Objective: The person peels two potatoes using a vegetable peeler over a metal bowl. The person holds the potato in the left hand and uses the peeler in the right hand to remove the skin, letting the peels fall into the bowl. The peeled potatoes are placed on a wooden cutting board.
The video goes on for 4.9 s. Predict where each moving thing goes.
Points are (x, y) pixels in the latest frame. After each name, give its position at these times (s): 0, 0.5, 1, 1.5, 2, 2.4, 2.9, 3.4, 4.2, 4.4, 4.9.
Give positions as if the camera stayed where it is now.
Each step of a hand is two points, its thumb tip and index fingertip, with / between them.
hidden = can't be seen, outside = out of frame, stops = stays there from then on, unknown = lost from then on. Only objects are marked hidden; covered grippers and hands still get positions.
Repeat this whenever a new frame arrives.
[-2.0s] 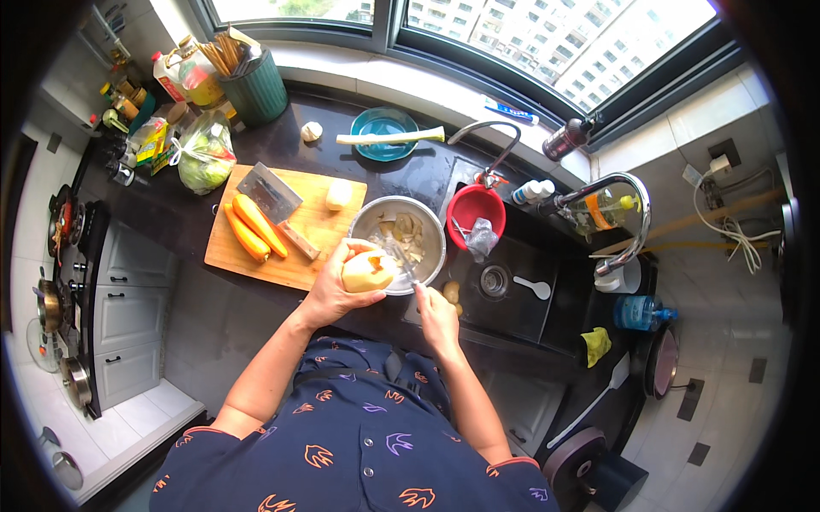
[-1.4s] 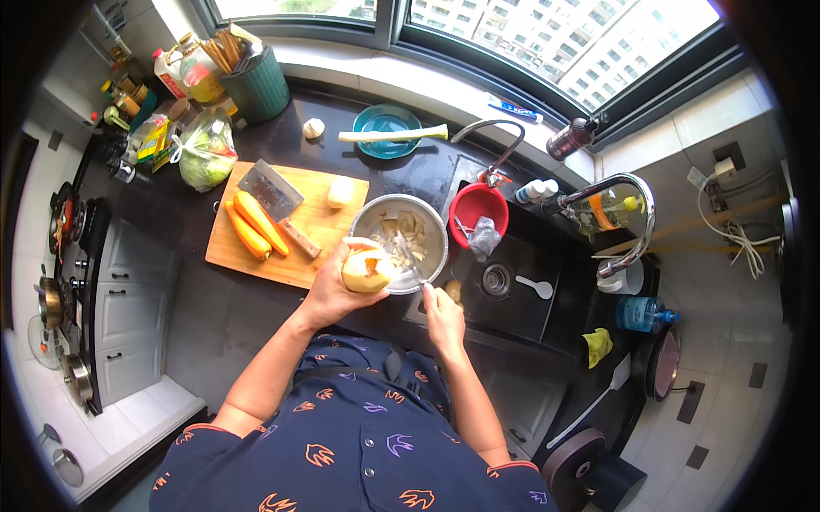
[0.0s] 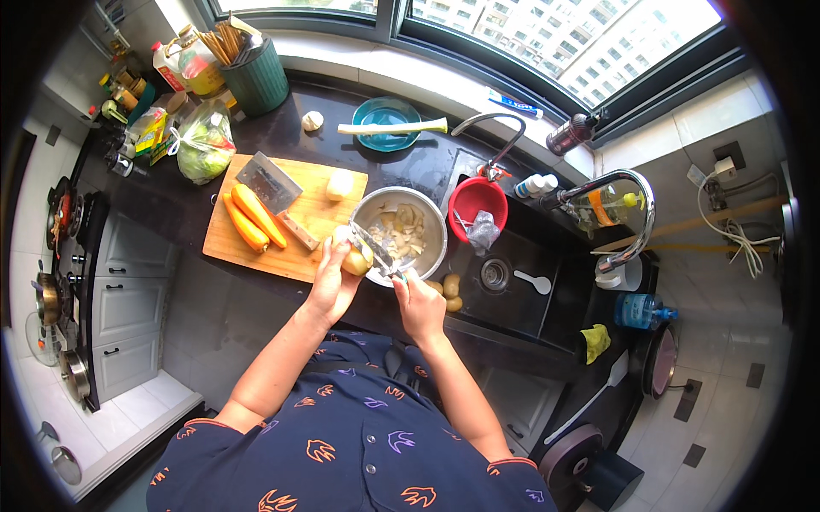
metal peeler with teal handle: (379, 255) (375, 252) (370, 256) (394, 245) (367, 255) (390, 249) (364, 256) (368, 251) (369, 249) (366, 252) (398, 240)
left hand: (341, 239)/(349, 227) (341, 235)/(364, 231) (335, 244)/(361, 233) (332, 245)/(365, 248) (336, 243)/(361, 238) (333, 239)/(357, 236) (331, 246)/(356, 243) (335, 242)/(358, 238) (334, 243)/(363, 239) stops
right hand: (392, 279)/(405, 277) (393, 284)/(408, 290) (385, 283)/(398, 274) (408, 271)/(417, 280) (385, 284)/(402, 291) (403, 281)/(413, 292) (382, 280)/(395, 282) (383, 284)/(397, 289) (385, 284)/(396, 289) (385, 284)/(395, 286) (409, 275)/(412, 288)

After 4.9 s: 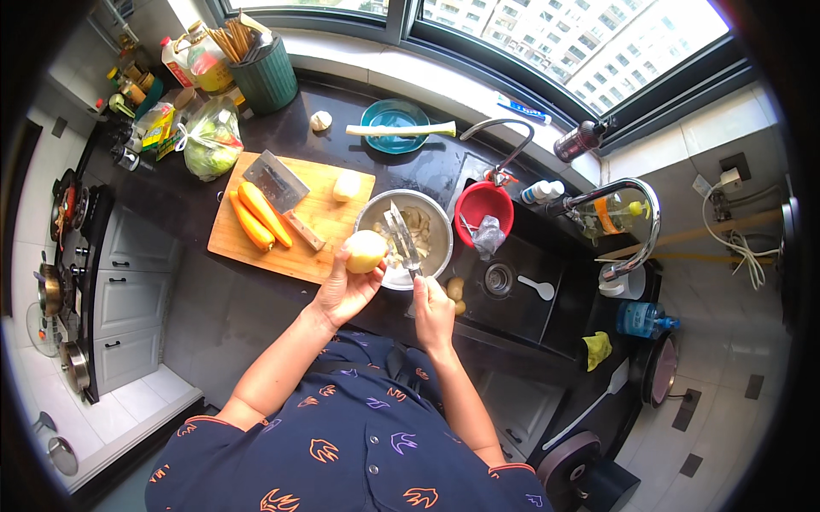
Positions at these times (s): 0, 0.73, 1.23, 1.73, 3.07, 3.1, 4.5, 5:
large partly peeled potato: (365, 251) (365, 252) (364, 252) (360, 254) (363, 259) (362, 259) (357, 266) (361, 255)
metal peeler with teal handle: (405, 243) (408, 246) (368, 260) (412, 251) (386, 248) (379, 253) (402, 258) (359, 273)
left hand: (345, 246)/(373, 240) (345, 245)/(374, 240) (333, 243)/(372, 239) (329, 240)/(370, 243) (339, 240)/(373, 243) (339, 241)/(372, 242) (338, 254)/(364, 249) (343, 248)/(366, 246)
right hand: (414, 279)/(417, 292) (424, 279)/(424, 297) (387, 294)/(406, 299) (428, 280)/(432, 294) (408, 281)/(418, 293) (402, 283)/(413, 295) (420, 283)/(423, 303) (381, 305)/(403, 303)

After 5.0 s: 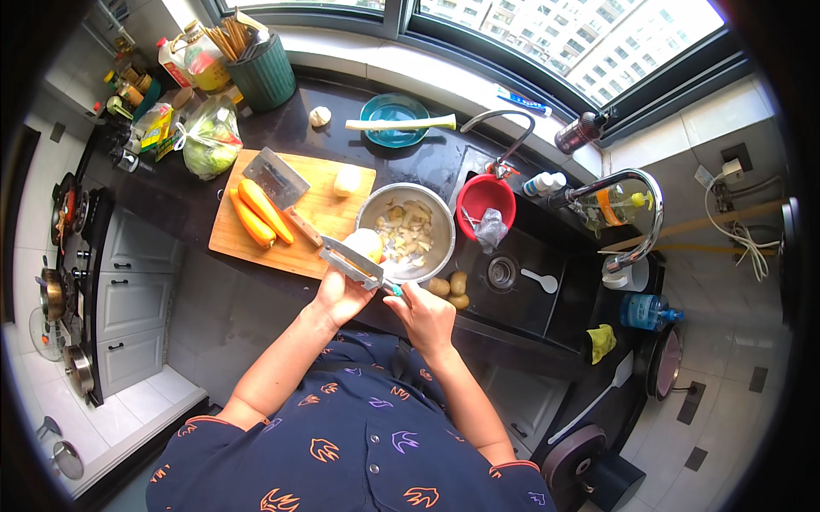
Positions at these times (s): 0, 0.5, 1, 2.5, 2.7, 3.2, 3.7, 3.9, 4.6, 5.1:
large partly peeled potato: (363, 250) (358, 267) (361, 264) (369, 262) (365, 256) (373, 260) (363, 255) (368, 244) (372, 258) (373, 264)
metal peeler with teal handle: (360, 268) (391, 255) (369, 261) (392, 255) (422, 255) (391, 250) (392, 244) (359, 256) (378, 262) (378, 271)
left hand: (344, 243)/(367, 240) (336, 250)/(367, 256) (342, 246)/(365, 246) (350, 241)/(379, 249) (344, 234)/(377, 244) (353, 235)/(385, 244) (342, 231)/(378, 238) (348, 232)/(377, 232) (349, 240)/(380, 242) (364, 247)/(385, 252)
right hand: (383, 300)/(406, 297) (408, 284)/(421, 295) (394, 291)/(413, 302) (411, 284)/(420, 295) (436, 283)/(441, 299) (410, 278)/(416, 290) (408, 276)/(415, 293) (388, 290)/(404, 300) (403, 295)/(421, 307) (402, 292)/(418, 294)

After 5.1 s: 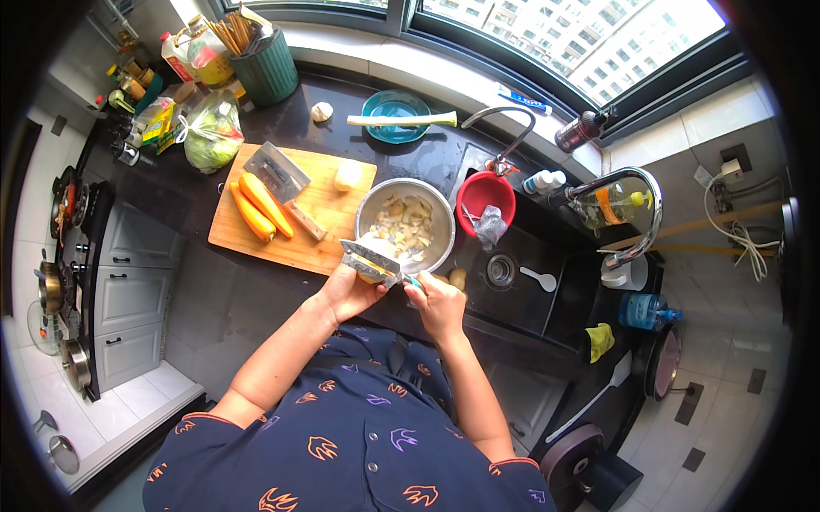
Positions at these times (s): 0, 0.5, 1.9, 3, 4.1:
large partly peeled potato: (373, 257) (365, 258) (366, 261) (361, 261) (356, 252)
metal peeler with teal handle: (378, 265) (370, 260) (383, 250) (410, 256) (417, 230)
left hand: (364, 240)/(385, 246) (350, 236)/(374, 244) (352, 237)/(380, 247) (346, 236)/(373, 242) (335, 231)/(370, 237)
right hand: (402, 285)/(417, 289) (398, 287)/(414, 300) (408, 281)/(419, 299) (427, 280)/(437, 298) (426, 268)/(429, 275)

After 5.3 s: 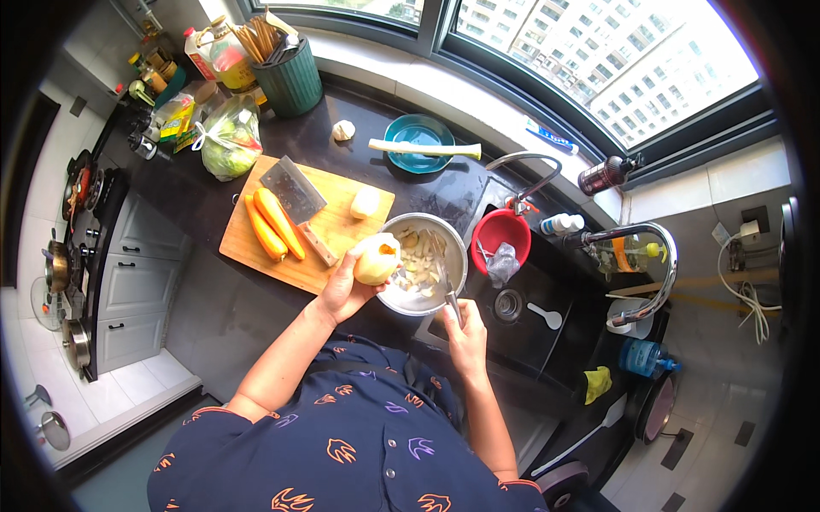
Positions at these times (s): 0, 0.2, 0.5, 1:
large partly peeled potato: (377, 259) (382, 263) (355, 274) (276, 250)
metal peeler with teal handle: (445, 275) (440, 272) (430, 262) (355, 245)
left hand: (360, 243)/(387, 243) (369, 250)/(389, 239) (338, 260)/(361, 256) (263, 237)/(287, 238)
right hand: (447, 307)/(449, 311) (442, 309)/(446, 310) (440, 302)/(451, 290) (356, 295)/(369, 275)

